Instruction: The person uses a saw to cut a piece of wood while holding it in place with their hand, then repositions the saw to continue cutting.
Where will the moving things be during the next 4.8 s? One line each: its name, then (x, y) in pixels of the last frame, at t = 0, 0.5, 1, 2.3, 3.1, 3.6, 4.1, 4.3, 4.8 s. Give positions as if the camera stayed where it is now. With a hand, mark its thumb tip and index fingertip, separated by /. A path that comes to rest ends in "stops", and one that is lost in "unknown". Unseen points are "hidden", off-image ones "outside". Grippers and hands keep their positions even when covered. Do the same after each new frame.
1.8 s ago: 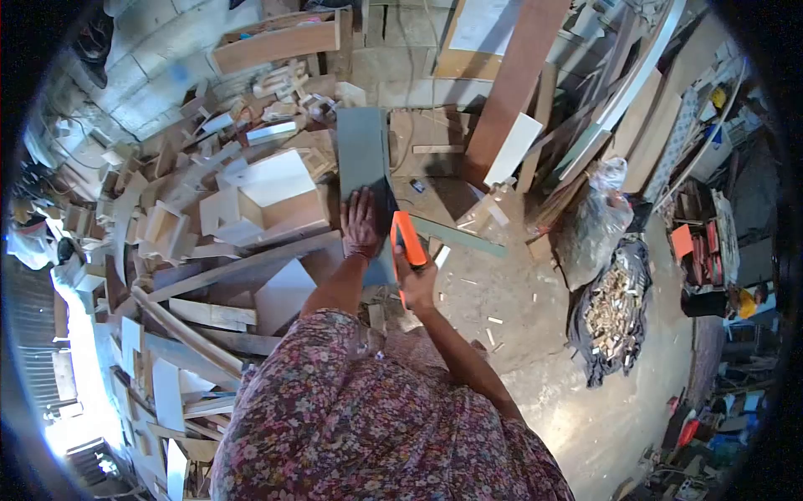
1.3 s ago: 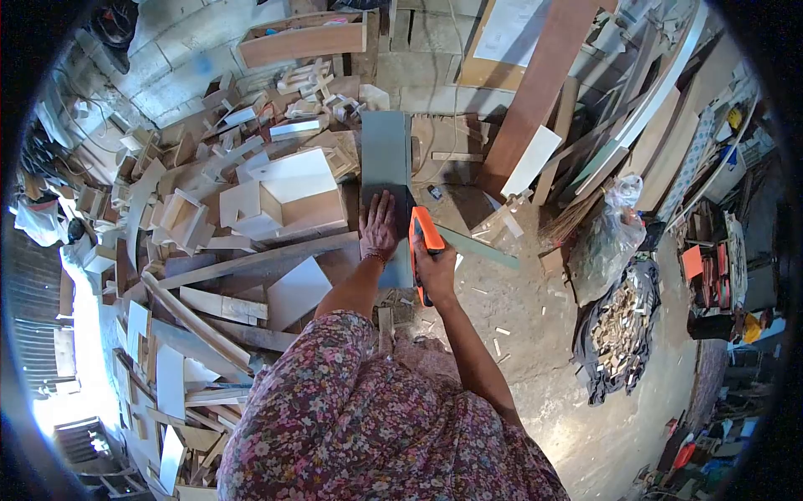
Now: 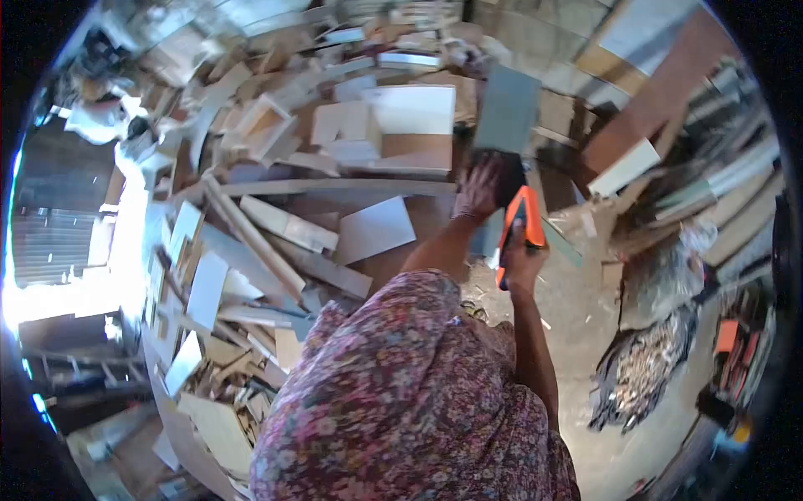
hand saw with orange handle: (524, 209) (527, 252) (525, 209) (528, 217) (519, 234) (529, 238) (524, 207) (534, 248) (525, 227)
left hand: (481, 188)/(485, 164) (497, 192)/(499, 158) (493, 189)/(497, 159) (495, 188)/(496, 159) (488, 180)/(488, 156) (498, 197)/(498, 170) (492, 194)/(495, 171) stops
right hand: (517, 221)/(509, 232) (512, 279)/(514, 276) (515, 225)/(518, 225) (509, 240)/(513, 242) (499, 260)/(507, 260) (508, 263)/(513, 260) (505, 232)/(509, 227) (514, 278)/(519, 267) (509, 249)/(514, 243)

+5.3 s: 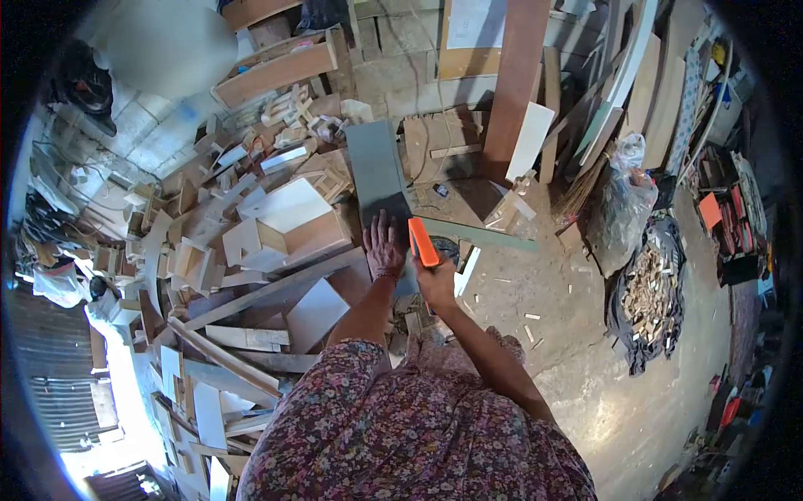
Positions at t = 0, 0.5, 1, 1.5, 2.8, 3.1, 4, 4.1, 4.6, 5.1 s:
hand saw with orange handle: (419, 235) (425, 264) (422, 236) (419, 238) (415, 235) (434, 255) (419, 233) (418, 237) (422, 242) (420, 234)
right hand: (412, 262)/(419, 260) (423, 293)/(426, 288) (415, 259)/(420, 259) (410, 263)/(415, 260) (408, 261)/(414, 255) (428, 286)/(433, 278) (411, 260)/(419, 259) (411, 263)/(419, 262) (415, 268)/(421, 264) (412, 258)/(418, 256)

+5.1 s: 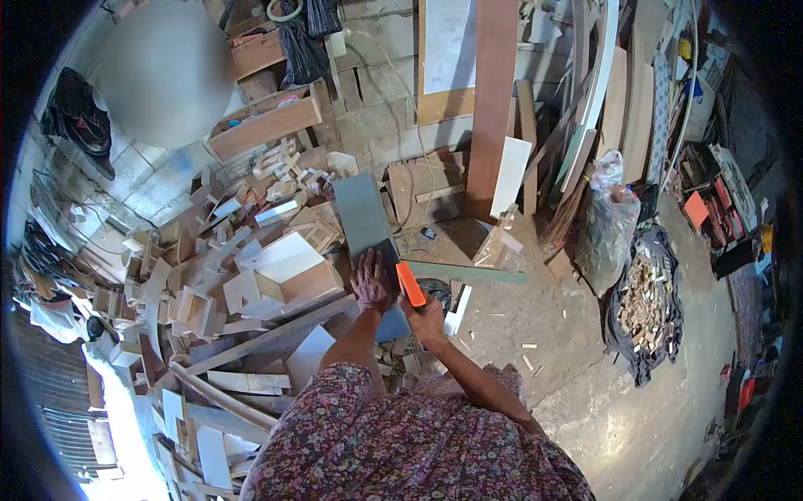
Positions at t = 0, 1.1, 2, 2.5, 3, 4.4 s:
hand saw with orange handle: (406, 278) (414, 284) (416, 300) (415, 293) (411, 282) (413, 282)
right hand: (401, 301)/(406, 298) (410, 310)/(413, 309) (409, 326)/(416, 325) (413, 321)/(418, 323) (406, 307)/(410, 306) (407, 305)/(412, 306)

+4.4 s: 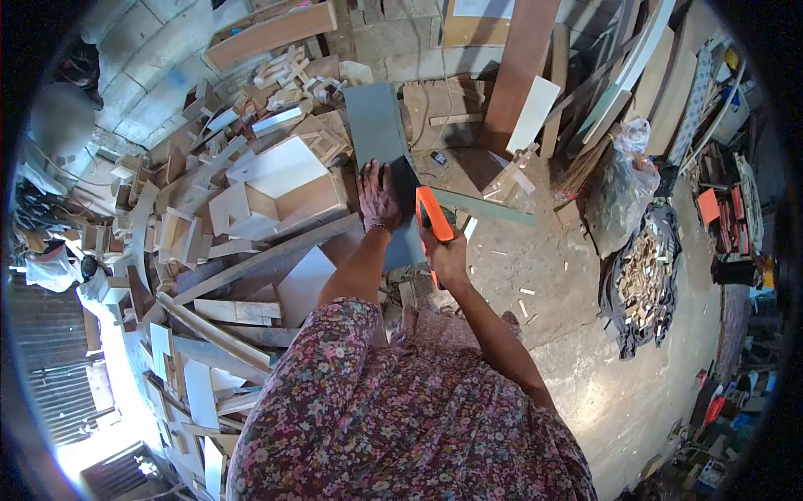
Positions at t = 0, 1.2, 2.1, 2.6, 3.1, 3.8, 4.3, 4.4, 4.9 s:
hand saw with orange handle: (429, 205) (425, 223) (442, 229) (426, 207) (426, 211) (426, 211) (425, 210) (422, 214) (436, 237)
left hand: (389, 187)/(385, 164) (388, 189)/(385, 166) (398, 201)/(393, 179) (400, 202)/(393, 179) (405, 207)/(397, 181) (401, 191)/(391, 166) (395, 193)/(390, 167) stops
right hand: (420, 231)/(424, 233) (415, 254)/(424, 256) (435, 266)/(441, 257) (422, 232)/(426, 232) (415, 238)/(422, 239) (419, 237)/(424, 231) (418, 239)/(424, 237) (415, 239)/(422, 236) (429, 267)/(431, 263)

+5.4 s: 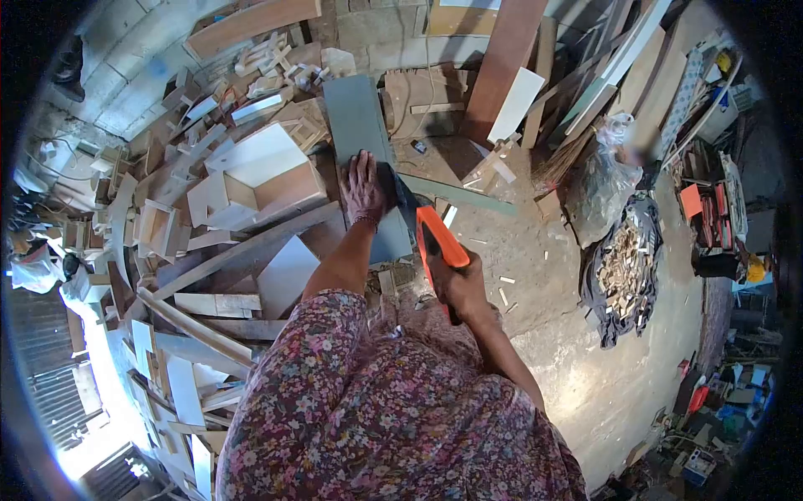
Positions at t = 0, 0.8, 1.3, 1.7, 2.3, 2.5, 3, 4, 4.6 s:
hand saw with orange handle: (430, 224) (414, 210) (407, 207) (406, 209) (420, 220) (423, 230) (424, 225) (410, 209) (406, 206)
right hand: (432, 258)/(432, 255) (410, 245)/(415, 247) (399, 244)/(406, 234) (399, 241)/(405, 238) (414, 255)/(421, 253) (418, 264)/(423, 265) (416, 260)/(420, 256) (401, 241)/(408, 243) (397, 239)/(404, 239)

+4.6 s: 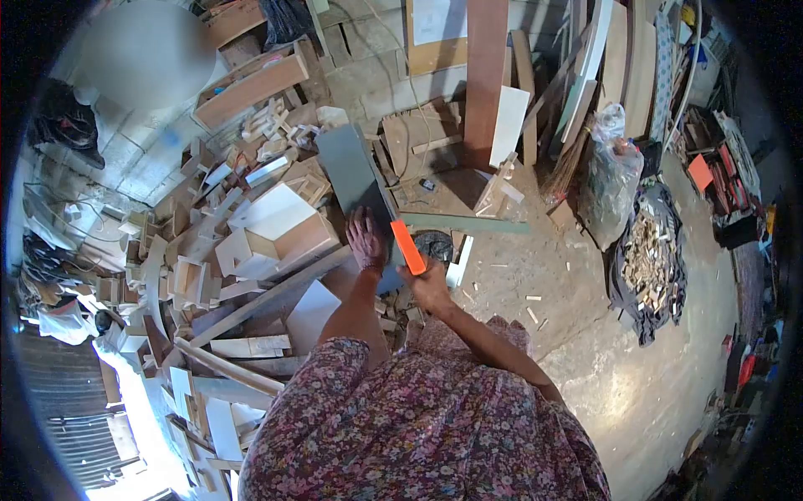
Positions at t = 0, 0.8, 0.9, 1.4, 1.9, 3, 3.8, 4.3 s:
hand saw with orange handle: (403, 238) (402, 221) (401, 226) (402, 228) (402, 246) (402, 229) (406, 232) (409, 232)
right hand: (399, 268)/(407, 268) (398, 246)/(403, 245) (396, 250)/(402, 248) (398, 254)/(406, 252) (398, 277)/(404, 269) (400, 256)/(404, 254) (403, 259)/(411, 264) (407, 260)/(414, 265)

